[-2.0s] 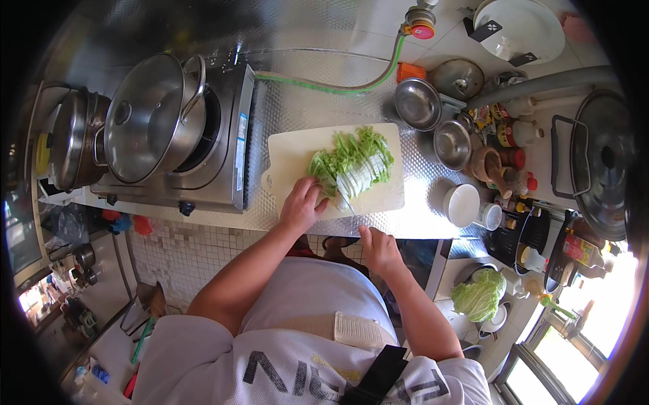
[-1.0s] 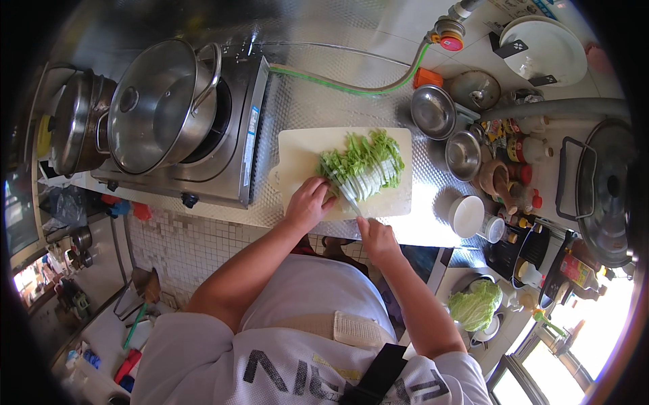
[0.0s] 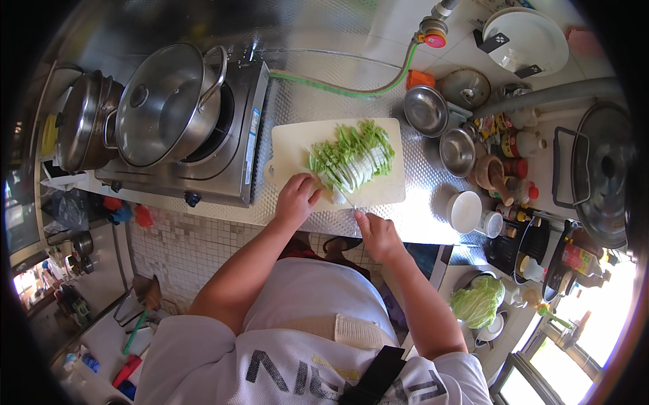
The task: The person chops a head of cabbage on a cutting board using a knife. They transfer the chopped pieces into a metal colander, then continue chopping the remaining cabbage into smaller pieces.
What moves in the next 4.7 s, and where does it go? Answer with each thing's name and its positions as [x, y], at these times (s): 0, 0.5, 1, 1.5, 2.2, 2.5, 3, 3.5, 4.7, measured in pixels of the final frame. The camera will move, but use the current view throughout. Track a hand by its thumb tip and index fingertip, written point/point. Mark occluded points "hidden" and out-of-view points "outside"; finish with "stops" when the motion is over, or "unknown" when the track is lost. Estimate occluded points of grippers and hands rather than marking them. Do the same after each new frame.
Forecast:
cream plastic cutting board: [338, 165] [338, 165] [338, 165] [338, 165] [338, 165] [338, 165] [338, 165] [338, 165] [365, 173]
steel cleaver with white handle: [340, 190] [337, 191] [328, 176] [333, 164] [324, 189] [324, 190] [318, 185] [396, 159] [370, 159]
left hand: [319, 191]/[313, 182] [321, 199]/[314, 189] [314, 194]/[310, 185] [331, 196]/[324, 181] [307, 194]/[301, 190] [324, 211]/[321, 208] [310, 209]/[304, 204] [321, 171]/[317, 145] [286, 161]/[285, 155]
right hand: [357, 214]/[364, 229] [357, 222]/[351, 207] [352, 206]/[345, 191] [361, 201]/[358, 191] [346, 218]/[353, 217] [361, 221]/[366, 216] [352, 207]/[357, 206] [410, 197]/[402, 224] [385, 201]/[398, 199]

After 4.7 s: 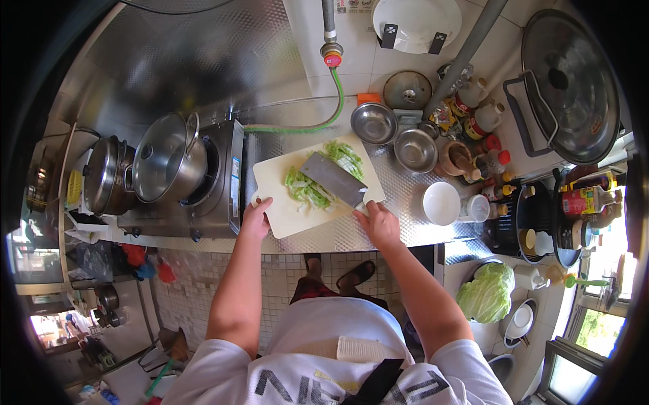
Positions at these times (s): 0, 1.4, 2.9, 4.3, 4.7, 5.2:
cream plastic cutting board: [317, 185] outside outside outside outside outside
steel cleaver with white handle: [334, 179] outside outside outside outside outside
chopped cabbage pile: [319, 179] outside outside outside stops
left hand: [269, 198]/[269, 194] [446, 367]/[462, 357] outside outside outside outside
right hand: [356, 213]/[369, 209] outside outside outside outside outside

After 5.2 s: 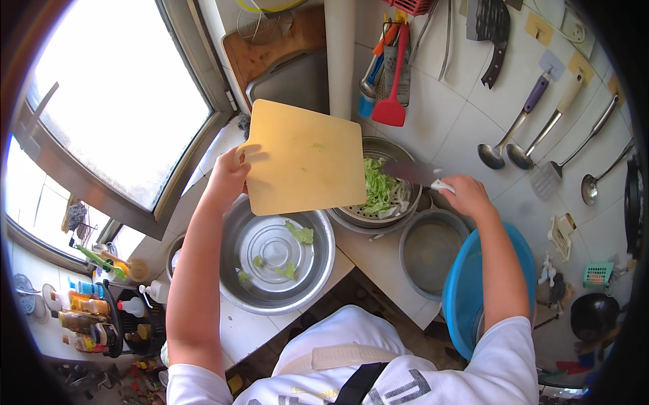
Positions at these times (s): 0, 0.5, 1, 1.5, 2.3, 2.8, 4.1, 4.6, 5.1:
cream plastic cutting board: [305, 159] [311, 164] [307, 164] [301, 168] [251, 191] [202, 393] outside outside hidden
steel cleaver with white handle: [408, 172] [383, 173] [382, 170] [381, 164] [395, 169] [382, 172] [326, 248] [364, 147] [381, 155]
left hand: [250, 167]/[259, 151] [260, 175]/[266, 160] [257, 176]/[262, 158] [250, 187]/[252, 169] [206, 245]/[201, 229] outside outside [260, 307]/[258, 302] [264, 276]/[262, 273]
right hand: [443, 190]/[442, 183] [417, 195]/[420, 192] [418, 196]/[418, 189] [415, 197]/[416, 188] [417, 210]/[415, 213] [400, 191]/[406, 190] [368, 289]/[372, 277] [392, 189]/[392, 195] [405, 182]/[409, 196]

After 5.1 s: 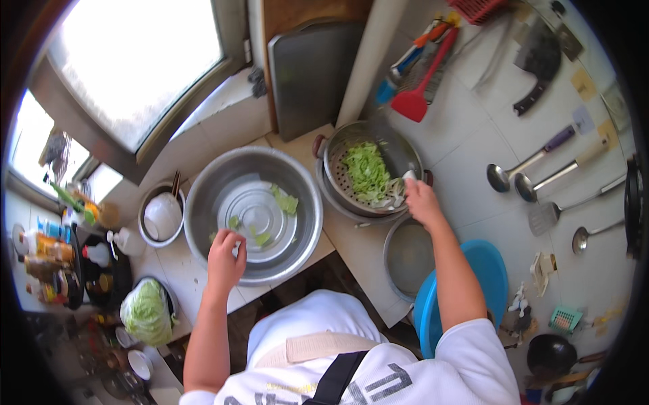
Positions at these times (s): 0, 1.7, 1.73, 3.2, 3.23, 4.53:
steel cleaver with white handle: [390, 147] [357, 185] [362, 185] [398, 183] [398, 185] [319, 125]
loose cabbage leaf scraps: [284, 200] [240, 231] [246, 223] hidden hidden hidden
left hand: [243, 244]/[242, 240] [233, 235]/[236, 233] [239, 230]/[242, 227] [295, 229]/[296, 228] [297, 225]/[297, 223] [135, 332]/[133, 337]
right hand: [408, 180]/[408, 195] [378, 235]/[381, 241] [381, 236]/[384, 242] [405, 240]/[400, 248] [406, 241]/[401, 248] [350, 184]/[357, 181]

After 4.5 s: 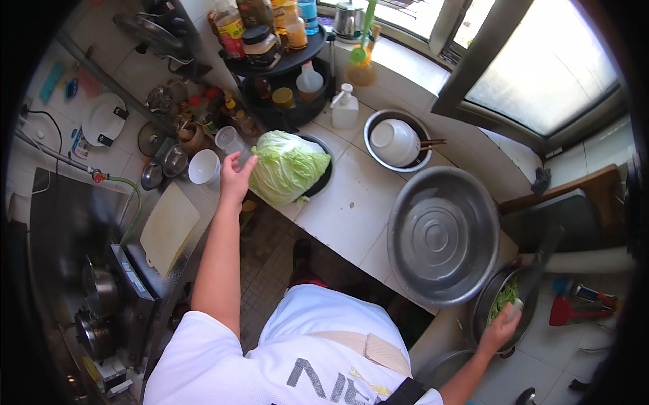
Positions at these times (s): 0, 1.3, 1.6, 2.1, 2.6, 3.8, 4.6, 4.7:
steel cleaver with white handle: [540, 261] [397, 148] [394, 121] [211, 131] [176, 202] [204, 201] [182, 191] [182, 191]
whole napa cabbage head: [287, 167] [323, 178] [288, 168] [184, 231] [145, 246] [155, 233] stops
left hand: [258, 157]/[243, 152] [257, 163]/[275, 133] [246, 165]/[285, 169] [149, 250]/[171, 228] [133, 246]/[150, 223] [157, 244]/[145, 224] [155, 253]/[144, 230] [154, 248]/[143, 225]
right hand: [508, 309]/[508, 310] [368, 194]/[354, 182] [361, 183]/[352, 188] [208, 207]/[210, 213] [175, 244]/[176, 246] [225, 232]/[231, 228] [178, 244]/[190, 233] [172, 244]/[186, 235]

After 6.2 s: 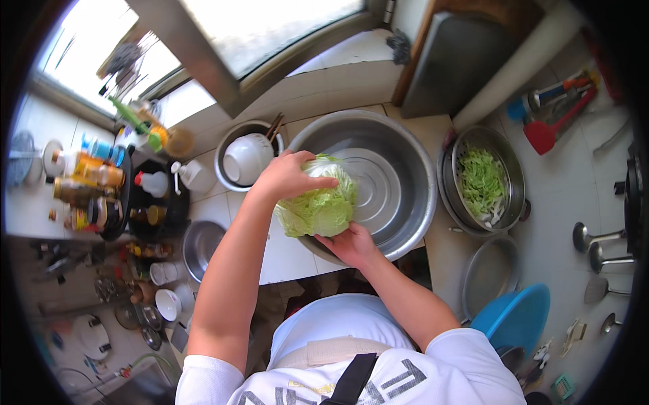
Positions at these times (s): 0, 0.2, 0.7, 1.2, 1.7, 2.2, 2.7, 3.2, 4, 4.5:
whole napa cabbage head: [316, 197] [323, 198] [322, 199] [325, 198] [310, 193] [314, 186] [281, 202] [294, 219] [188, 371] [198, 374]
left hand: [332, 185]/[309, 161] [343, 189]/[322, 161] [338, 202]/[324, 169] [335, 196]/[319, 165] [311, 152]/[305, 140] [322, 141]/[299, 152] [249, 178]/[269, 170] [259, 207]/[277, 193] [177, 388]/[177, 375] [191, 384]/[191, 379]
right hand: [342, 217]/[325, 206] [336, 218]/[326, 215] [370, 173]/[360, 171] [338, 176]/[332, 182] [342, 178]/[327, 187] [343, 183]/[328, 185] [361, 159]/[338, 142] [359, 173]/[345, 164] [176, 348]/[180, 340] [192, 337]/[184, 332]

